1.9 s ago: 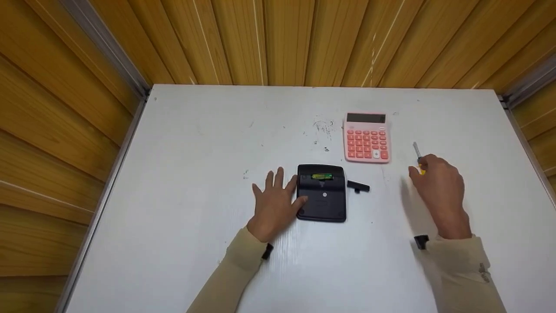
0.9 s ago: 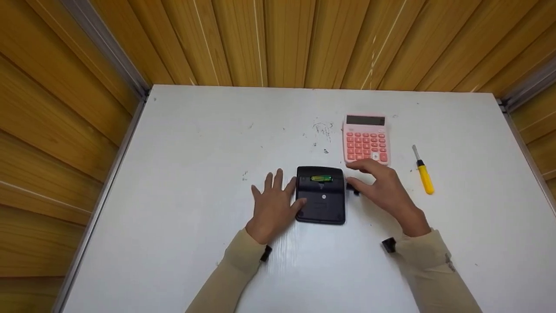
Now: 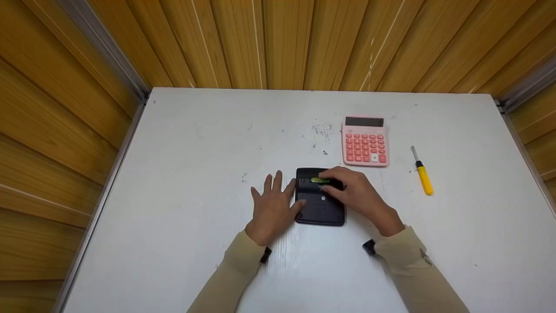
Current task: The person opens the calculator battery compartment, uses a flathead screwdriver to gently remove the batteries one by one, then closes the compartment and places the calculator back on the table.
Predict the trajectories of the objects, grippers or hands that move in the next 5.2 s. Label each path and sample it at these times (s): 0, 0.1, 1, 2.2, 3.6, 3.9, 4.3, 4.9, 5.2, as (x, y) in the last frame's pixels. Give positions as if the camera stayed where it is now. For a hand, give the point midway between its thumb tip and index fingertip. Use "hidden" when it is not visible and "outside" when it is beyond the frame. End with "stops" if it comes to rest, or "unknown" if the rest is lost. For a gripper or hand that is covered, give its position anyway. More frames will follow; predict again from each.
green battery: (321, 180) (320, 181) (318, 180) (321, 165) (314, 144) stops
right hand: (325, 185) (325, 186) (324, 182) (328, 168) (319, 146) stops

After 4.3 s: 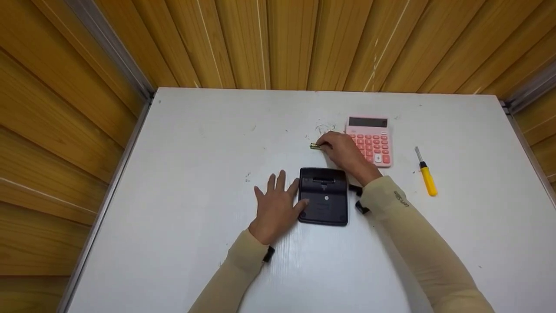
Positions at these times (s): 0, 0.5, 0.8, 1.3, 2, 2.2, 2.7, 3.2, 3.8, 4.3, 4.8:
right hand: (323, 148) (323, 148) (323, 148) (324, 147) (340, 152) (346, 163) (358, 187) (363, 198) (364, 196) (366, 195) (366, 191)

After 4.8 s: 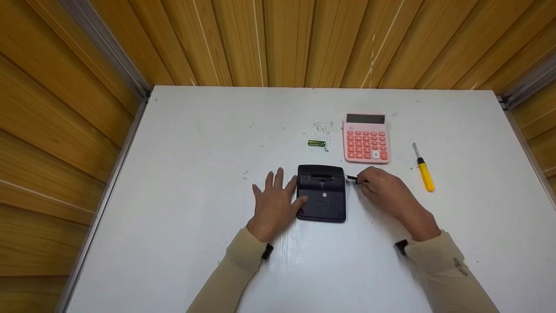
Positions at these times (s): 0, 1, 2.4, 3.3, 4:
black battery cover: (354, 178) (341, 177) (318, 177) stops
right hand: (364, 188) (346, 182) (327, 185) (326, 187) (325, 181)

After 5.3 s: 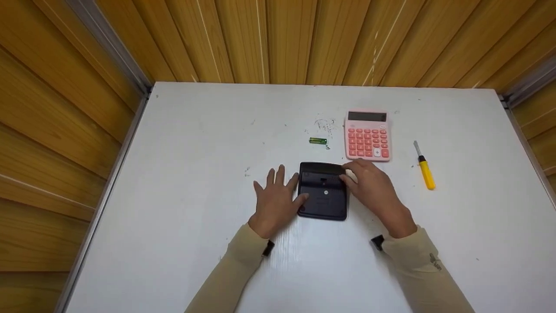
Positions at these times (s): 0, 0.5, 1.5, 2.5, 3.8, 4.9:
black calculator: (323, 191) (322, 191) (321, 187) (324, 187) (331, 187) (340, 191)
left hand: (307, 187) (307, 187) (314, 175) (323, 182) (326, 192) (326, 195)
right hand: (346, 176) (344, 181) (335, 184) (332, 181) (348, 168) (367, 183)

